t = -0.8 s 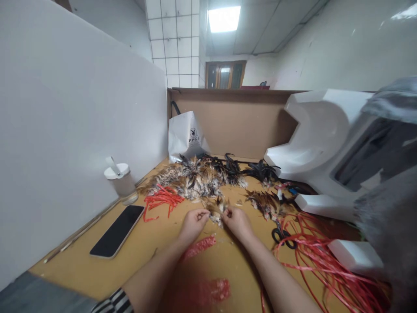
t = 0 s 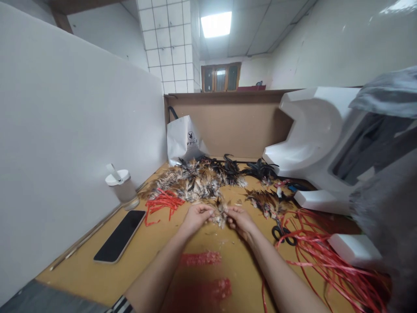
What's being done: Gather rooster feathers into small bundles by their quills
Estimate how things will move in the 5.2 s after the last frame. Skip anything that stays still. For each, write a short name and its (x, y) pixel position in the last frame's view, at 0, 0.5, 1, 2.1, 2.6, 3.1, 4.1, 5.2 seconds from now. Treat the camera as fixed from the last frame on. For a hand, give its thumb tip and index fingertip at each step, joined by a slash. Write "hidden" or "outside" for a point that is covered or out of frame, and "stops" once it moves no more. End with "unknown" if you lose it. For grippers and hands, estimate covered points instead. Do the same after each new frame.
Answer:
left hand: (215, 213)/(215, 214) (211, 215)/(212, 213) (214, 221)/(215, 224) (209, 215)/(210, 217) (214, 220)/(215, 223) (212, 217)/(213, 221) stops
right hand: (224, 210)/(226, 213) (221, 212)/(223, 212) (220, 213)/(221, 213) (219, 211)/(221, 212) (214, 214)/(214, 218) (216, 213)/(215, 216) (214, 215)/(217, 209) (214, 216)/(216, 209)

